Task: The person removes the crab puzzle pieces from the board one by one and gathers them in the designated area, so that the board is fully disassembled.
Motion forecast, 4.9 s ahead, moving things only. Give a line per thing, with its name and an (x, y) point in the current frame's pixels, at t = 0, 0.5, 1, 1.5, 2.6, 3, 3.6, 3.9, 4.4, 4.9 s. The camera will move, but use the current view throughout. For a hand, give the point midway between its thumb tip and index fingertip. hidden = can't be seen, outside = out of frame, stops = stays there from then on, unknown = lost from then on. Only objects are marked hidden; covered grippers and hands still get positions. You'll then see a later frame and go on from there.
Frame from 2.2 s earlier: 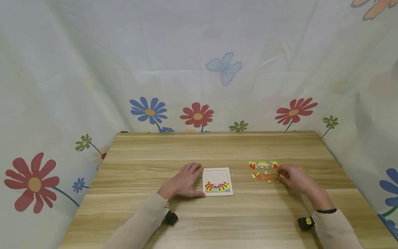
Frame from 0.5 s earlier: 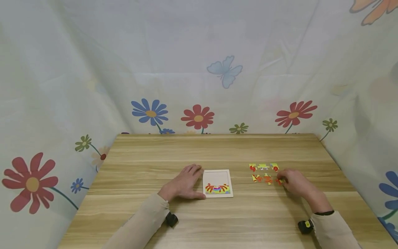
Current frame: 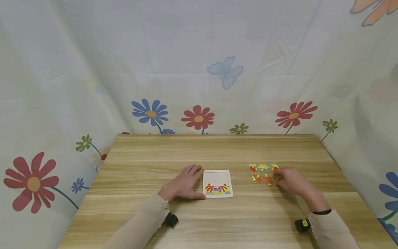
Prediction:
right hand: (268, 177) (255, 174) (246, 173) (233, 176) (211, 183) (207, 186) stops

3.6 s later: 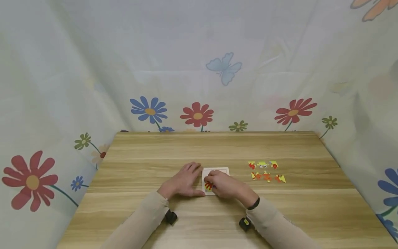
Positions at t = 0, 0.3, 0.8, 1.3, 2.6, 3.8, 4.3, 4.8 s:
red-striped crab legs puzzle piece: (208, 186) (208, 186) (209, 186) (209, 185) (210, 185) (221, 180) (228, 178) (237, 178)
right hand: (205, 184) (205, 183) (205, 184) (204, 185) (204, 186) (214, 180) (221, 179) (229, 179)

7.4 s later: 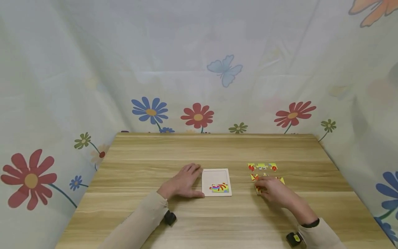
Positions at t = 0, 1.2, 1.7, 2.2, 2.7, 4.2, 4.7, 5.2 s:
right hand: (252, 188) (251, 190) (250, 186) (239, 183) (227, 181) (211, 186) stops

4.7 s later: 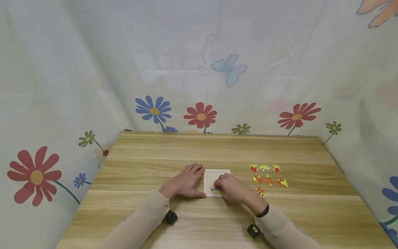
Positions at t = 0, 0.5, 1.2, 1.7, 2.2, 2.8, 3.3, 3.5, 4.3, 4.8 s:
purple rainbow puzzle piece: (217, 190) (216, 190) (217, 189) (218, 188) (220, 185) (228, 183) (236, 183) (240, 183) (254, 184) (263, 187)
right hand: (213, 187) (213, 187) (212, 187) (214, 186) (215, 185) (224, 183) (231, 181) (235, 181) (248, 182) (256, 185)

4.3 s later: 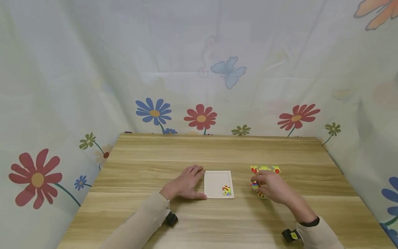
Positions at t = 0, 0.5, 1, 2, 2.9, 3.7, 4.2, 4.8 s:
purple rainbow puzzle piece: (255, 185) (264, 188) (271, 192) (274, 195) (273, 195) hidden hidden hidden
right hand: (248, 184) (256, 186) (264, 189) (268, 194) (266, 193) (259, 187) (247, 185) (234, 183)

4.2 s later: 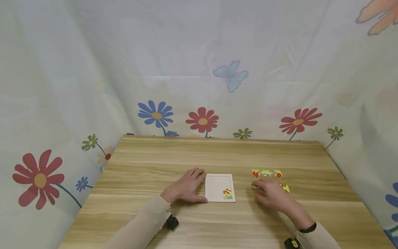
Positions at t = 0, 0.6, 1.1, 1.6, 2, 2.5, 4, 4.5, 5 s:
crab legs puzzle piece with blue corner: (228, 194) (228, 194) (228, 194) (227, 193) (228, 193) (228, 193) (228, 193) (231, 191) (237, 188)
right hand: (248, 188) (235, 186) (226, 189) (223, 191) (222, 191) (221, 191) (222, 192) (225, 190) (230, 187)

